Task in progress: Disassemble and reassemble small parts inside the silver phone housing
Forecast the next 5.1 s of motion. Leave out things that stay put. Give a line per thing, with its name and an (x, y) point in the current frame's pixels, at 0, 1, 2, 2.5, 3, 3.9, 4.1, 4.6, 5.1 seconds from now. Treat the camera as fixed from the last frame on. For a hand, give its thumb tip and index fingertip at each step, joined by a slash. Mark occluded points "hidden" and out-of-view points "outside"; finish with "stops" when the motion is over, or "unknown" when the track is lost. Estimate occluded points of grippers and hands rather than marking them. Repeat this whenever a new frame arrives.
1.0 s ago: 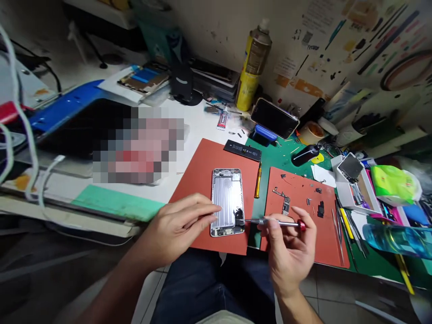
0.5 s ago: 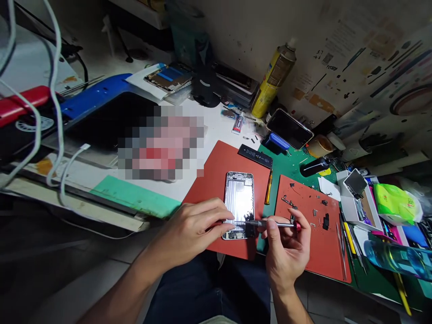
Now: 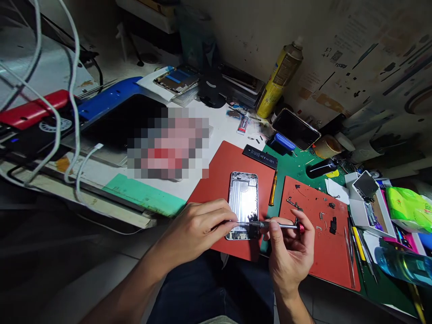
silver precision screwdriver with red cap: (270, 225) (268, 228) (267, 228) (281, 230) (268, 242) (255, 238) (247, 240) (234, 242) (236, 244)
left hand: (234, 221)/(238, 225) (233, 221)/(237, 226) (238, 228)/(236, 224) (218, 257)/(231, 249) (218, 256)/(233, 249) (219, 255)/(231, 256) (218, 259)/(230, 257) (217, 257)/(232, 244) (218, 256)/(232, 242)
right hand: (273, 222)/(292, 212) (268, 229)/(290, 217) (268, 226)/(288, 217) (279, 227)/(299, 218) (262, 243)/(279, 227) (251, 237)/(255, 225) (243, 239)/(240, 229) (231, 235)/(224, 245) (233, 236)/(228, 248)

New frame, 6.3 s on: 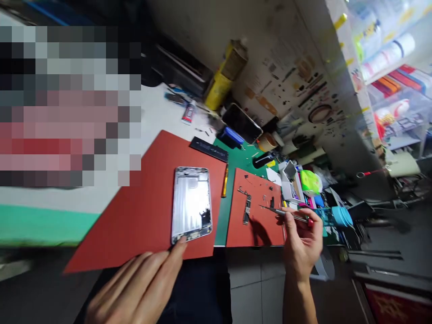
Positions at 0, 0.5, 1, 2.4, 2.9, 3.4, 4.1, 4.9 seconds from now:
silver precision screwdriver with red cap: (287, 214) (282, 212) (275, 225) (222, 239) (225, 239) (215, 239) (207, 239) (199, 241)
right hand: (290, 214)/(300, 212) (283, 209)/(291, 208) (274, 225)/(283, 218) (228, 241)/(238, 223) (228, 244)/(238, 226) (214, 241)/(212, 237) (210, 241)/(200, 236) (196, 237)/(188, 245)

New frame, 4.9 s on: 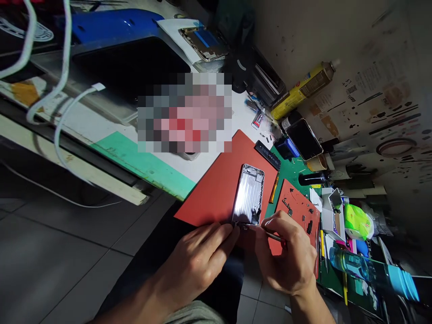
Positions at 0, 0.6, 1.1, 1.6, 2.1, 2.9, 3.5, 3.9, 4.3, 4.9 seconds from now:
silver precision screwdriver with red cap: (267, 234) (268, 235) (292, 238) (276, 250) (268, 254) (281, 270) (280, 269) (281, 270) (291, 256) (277, 241)
left hand: (221, 242)/(238, 234) (221, 240)/(238, 234) (232, 239)/(246, 233) (247, 251)/(255, 259) (240, 250)/(239, 251) (234, 254)/(242, 257) (239, 256)/(246, 259) (240, 260)/(247, 260) (226, 250)/(241, 242) (227, 245)/(239, 236)
right hand: (262, 229)/(262, 233) (259, 231)/(261, 233) (292, 233)/(303, 235) (281, 247)/(288, 243) (275, 253)/(279, 251) (285, 268)/(294, 268) (281, 271)/(290, 267) (281, 274)/(291, 266) (288, 261)/(307, 255) (271, 245)/(282, 235)

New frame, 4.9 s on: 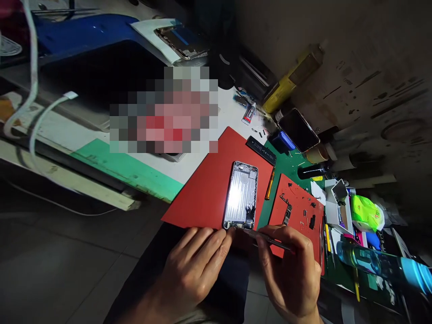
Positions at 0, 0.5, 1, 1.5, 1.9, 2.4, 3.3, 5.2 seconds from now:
silver precision screwdriver with red cap: (269, 239) (265, 237) (255, 239) (253, 237) (255, 234) (285, 237) (277, 245) (334, 278)
left hand: (218, 245)/(232, 236) (219, 247)/(228, 244) (214, 249)/(230, 241) (214, 249)/(230, 241) (214, 249)/(230, 240) (213, 244)/(230, 236) (224, 225)/(235, 230) unknown
right hand: (264, 244)/(272, 233) (259, 239)/(261, 233) (250, 236)/(245, 244) (250, 233)/(247, 242) (250, 230)/(247, 240) (279, 237)/(290, 233) (277, 246)/(290, 244) (327, 280)/(353, 283)

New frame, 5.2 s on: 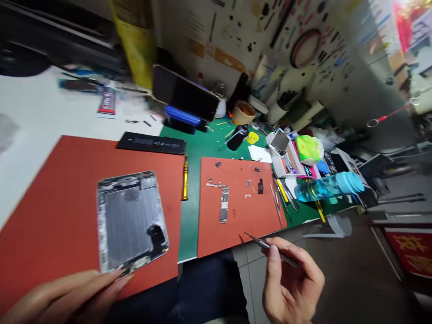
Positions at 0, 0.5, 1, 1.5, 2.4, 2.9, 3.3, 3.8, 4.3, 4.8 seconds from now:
silver precision screwdriver with red cap: (271, 249) (271, 225) (271, 232) (196, 272) (178, 279) (175, 281) (177, 281) (175, 283) stops
right hand: (269, 252)/(285, 245) (265, 229)/(281, 222) (261, 233)/(277, 230) (192, 273)/(213, 259) (174, 277)/(198, 260) (167, 277)/(200, 258) (172, 277)/(202, 259) (163, 280)/(200, 261) (162, 280)/(198, 262) (164, 287)/(192, 270)

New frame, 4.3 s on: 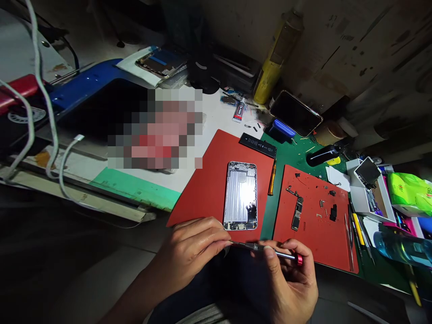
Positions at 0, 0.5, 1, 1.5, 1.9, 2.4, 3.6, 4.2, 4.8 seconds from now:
silver precision screwdriver with red cap: (269, 251) (270, 253) (272, 247) (273, 247) (270, 245) (263, 242) (245, 242) stops
left hand: (225, 236)/(230, 245) (226, 235)/(231, 246) (232, 242)/(233, 238) (225, 231)/(234, 225) (224, 229)/(233, 226) (224, 230)/(233, 228) (221, 233)/(233, 230) stops
right hand: (268, 243)/(284, 246) (266, 249)/(281, 250) (271, 242)/(287, 242) (268, 254)/(282, 244) (263, 251)/(274, 240) (262, 242)/(266, 237) (250, 238)/(241, 244) (250, 240)/(240, 252) (249, 238)/(243, 252)

